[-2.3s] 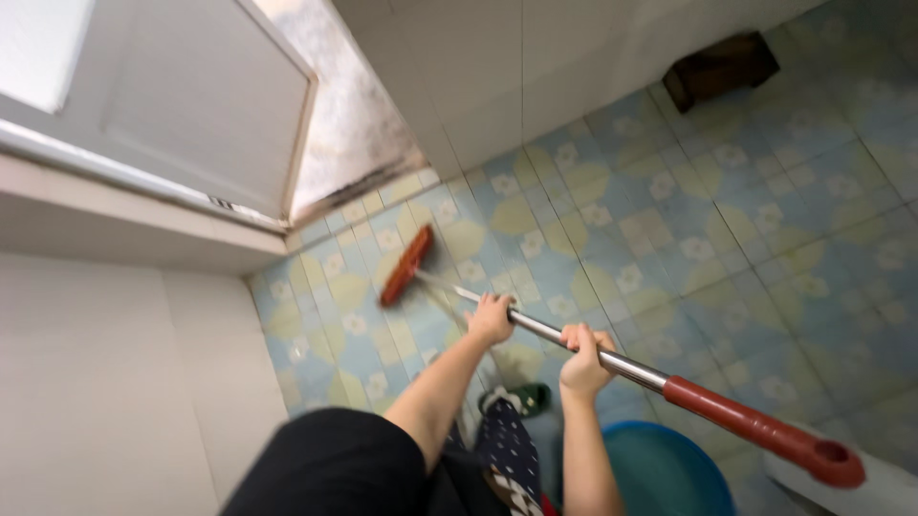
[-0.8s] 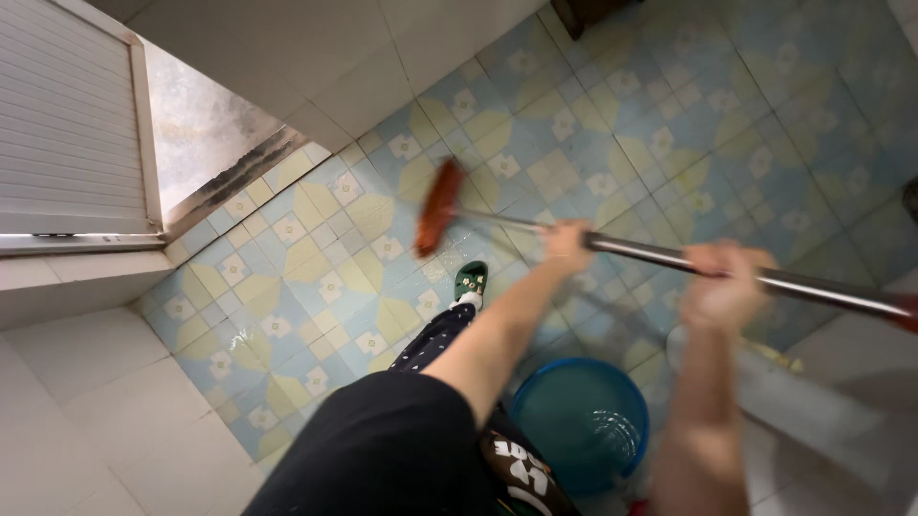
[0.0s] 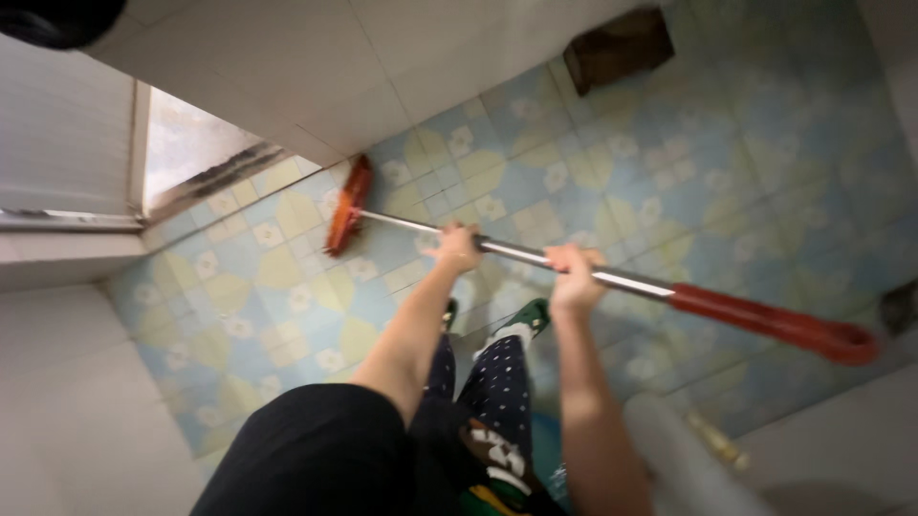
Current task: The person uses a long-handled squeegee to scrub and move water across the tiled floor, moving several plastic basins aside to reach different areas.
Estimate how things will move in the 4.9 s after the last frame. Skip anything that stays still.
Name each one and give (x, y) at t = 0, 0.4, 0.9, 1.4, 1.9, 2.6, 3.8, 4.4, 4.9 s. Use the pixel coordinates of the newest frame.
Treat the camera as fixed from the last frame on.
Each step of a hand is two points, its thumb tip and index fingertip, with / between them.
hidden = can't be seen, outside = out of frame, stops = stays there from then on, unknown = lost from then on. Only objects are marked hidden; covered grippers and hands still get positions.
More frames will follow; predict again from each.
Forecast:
long-handled red floor brush: (498, 248) (686, 214) (549, 220) (747, 220) (636, 256) (678, 258) (731, 260) (795, 238) (711, 273)
left hand: (494, 253)/(492, 235) (665, 215)/(661, 208) (537, 224)/(531, 213) (730, 230)/(723, 222) (623, 262)/(615, 249) (657, 266)/(652, 258) (711, 273)/(703, 264) (769, 253)/(767, 242) (688, 285)/(680, 275)
right hand: (584, 251)/(586, 261) (814, 251)/(819, 264) (639, 211)/(650, 223) outside (781, 253)/(785, 274) (835, 267)/(840, 291) outside outside (889, 279)/(897, 295)

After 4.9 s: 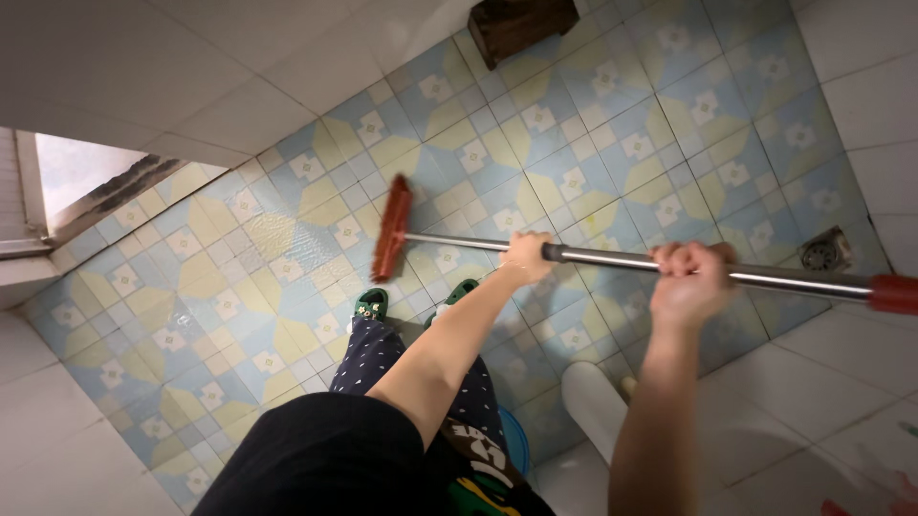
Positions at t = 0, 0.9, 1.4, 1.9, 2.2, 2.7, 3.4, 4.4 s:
long-handled red floor brush: (569, 254) (701, 257) (891, 200) (691, 299) (700, 275) (626, 247) (656, 248) (741, 247)
left hand: (563, 264)/(557, 254) (672, 261)/(684, 243) (762, 250)/(780, 251) (752, 276)/(720, 254) (771, 235)/(741, 224) (748, 254)/(735, 242) (787, 237)/(779, 223) (875, 259)/(882, 249)
right hand: (706, 251)/(712, 267) (837, 333)/(836, 335) outside (555, 321)/(542, 313) (549, 295)/(529, 285) (564, 263)/(561, 264) (585, 258)/(587, 264) (656, 259)/(658, 264)

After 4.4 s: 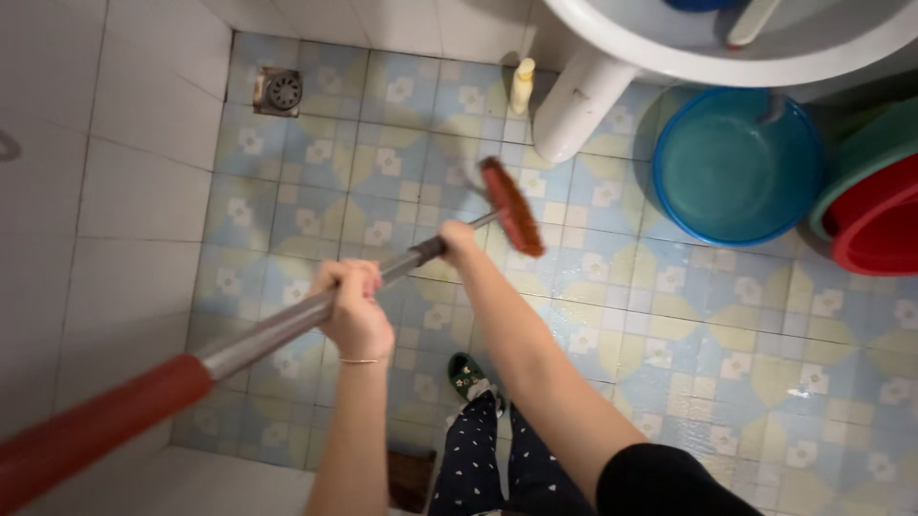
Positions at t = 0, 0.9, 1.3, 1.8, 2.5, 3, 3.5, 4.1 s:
long-handled red floor brush: (402, 264) (571, 263) (509, 235) (524, 221) (512, 225) (590, 276) (563, 219) (718, 187)
left hand: (361, 275)/(356, 291) (566, 240)/(571, 245) (490, 196)/(485, 199) (524, 220)/(518, 227) (506, 212)/(500, 217) (597, 251)/(593, 255) (633, 178)/(632, 191) (756, 210)/(735, 202)
right hand: (444, 250)/(445, 246) (586, 275)/(595, 275) (531, 250)/(538, 246) (542, 214)/(549, 212) (542, 234)/(547, 231) (615, 294)/(622, 294) (559, 236)/(563, 235) (811, 272)/(854, 205)

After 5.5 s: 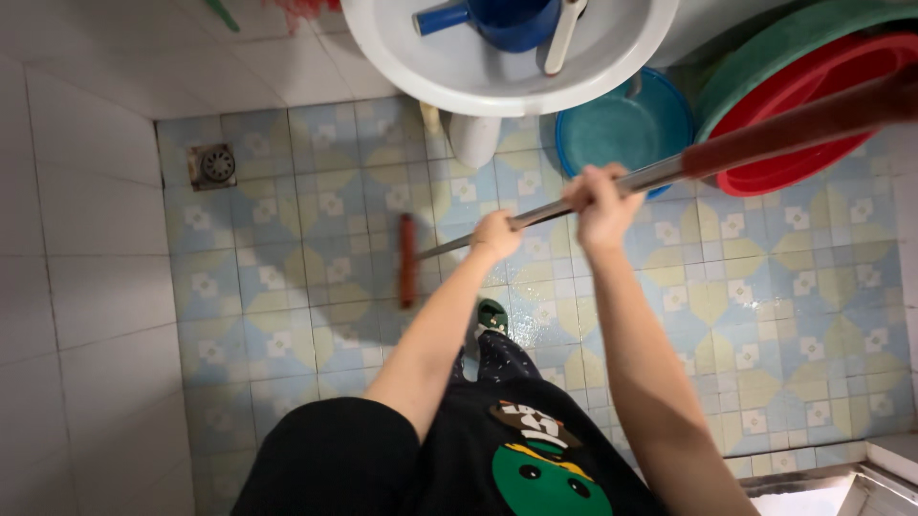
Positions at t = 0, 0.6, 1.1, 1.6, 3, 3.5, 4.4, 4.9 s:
long-handled red floor brush: (536, 216) (567, 218) (476, 229) (525, 203) (472, 248) (525, 229) (410, 238) (392, 148)
left hand: (520, 229)/(515, 226) (555, 227)/(545, 222) (468, 238)/(464, 235) (514, 210)/(509, 208) (466, 249)/(457, 242) (516, 232)/(513, 226) (398, 243)/(398, 233) (388, 166)/(389, 154)
right hand: (588, 174)/(594, 195) (625, 182)/(634, 203) (518, 187)/(526, 206) (566, 165)/(575, 186) (524, 221)/(530, 236) (611, 204)/(611, 223) (447, 215)/(452, 229) (449, 109)/(448, 132)

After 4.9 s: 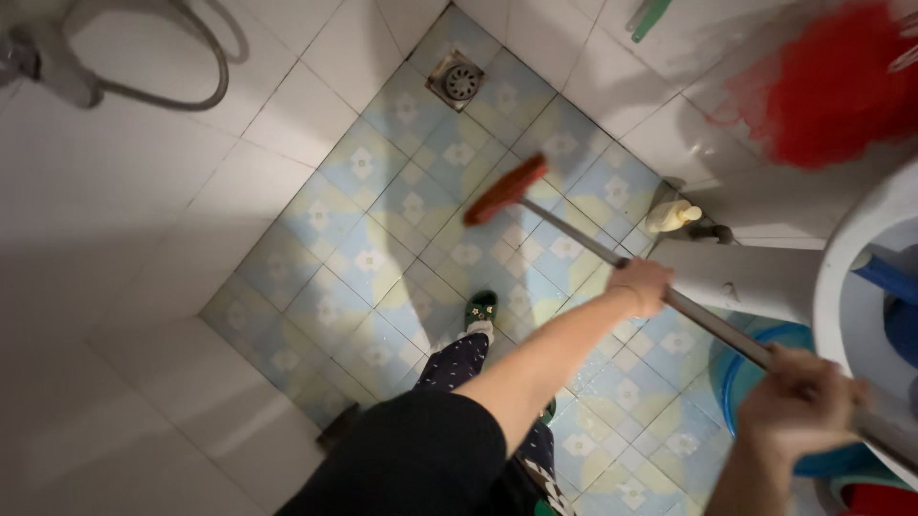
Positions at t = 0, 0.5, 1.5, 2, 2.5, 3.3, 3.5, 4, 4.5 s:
long-handled red floor brush: (684, 305) (561, 204) (670, 281) (743, 396) (725, 325) (737, 351) (724, 342) (608, 222) (711, 312)
left hand: (649, 298)/(657, 285) (544, 204)/(553, 196) (639, 269)/(650, 258) (702, 367)/(705, 372) (677, 301)/(688, 303) (707, 326)/(712, 320) (691, 320)/(697, 316) (586, 212)/(586, 200) (676, 308)/(679, 300)
right hand: (811, 373)/(784, 387) (643, 229)/(635, 242) (775, 338)/(766, 348) (855, 502)/outside (843, 395)/(825, 414) (846, 434)/(825, 447) (825, 424)/(813, 437) (680, 254)/(665, 258) (863, 370)/(840, 395)

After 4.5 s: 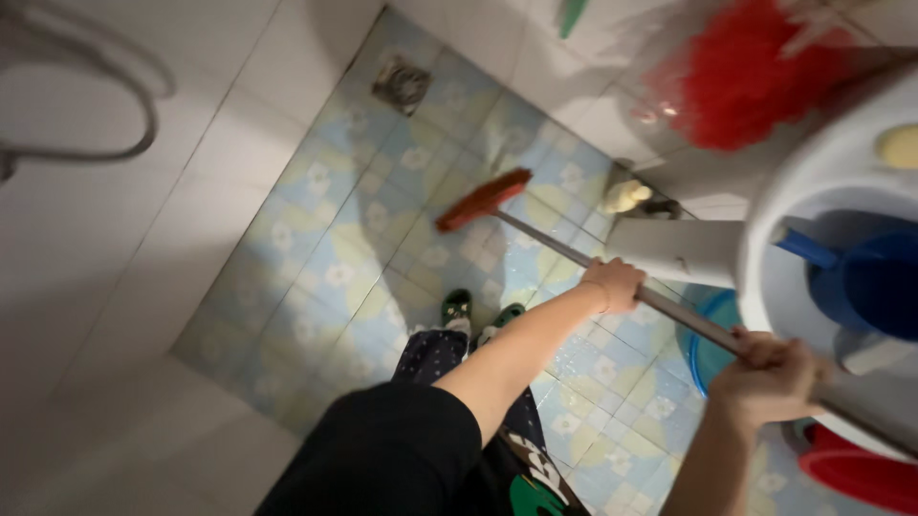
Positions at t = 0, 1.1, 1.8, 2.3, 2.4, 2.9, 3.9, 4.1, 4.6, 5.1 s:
long-handled red floor brush: (657, 301) (428, 205) (394, 141) (289, 283) (296, 263) (366, 87) (216, 182) (251, 77) (202, 260) (199, 216)
left hand: (629, 298)/(631, 290) (430, 206)/(424, 201) (404, 152)/(407, 151) (307, 280)/(304, 279) (315, 260)/(310, 259) (378, 115)/(375, 109) (241, 194)/(236, 193) (280, 86)/(274, 87) (218, 278)/(210, 269) (233, 218)/(228, 220)
right hand: (787, 344)/(769, 370) (478, 193)/(482, 208) (414, 105)/(430, 129) (277, 262)/(288, 269) (282, 237)/(291, 243) (372, 0)/(388, 10) (176, 121)/(178, 124) outside (184, 220)/(197, 220) (136, 178)/(145, 171)

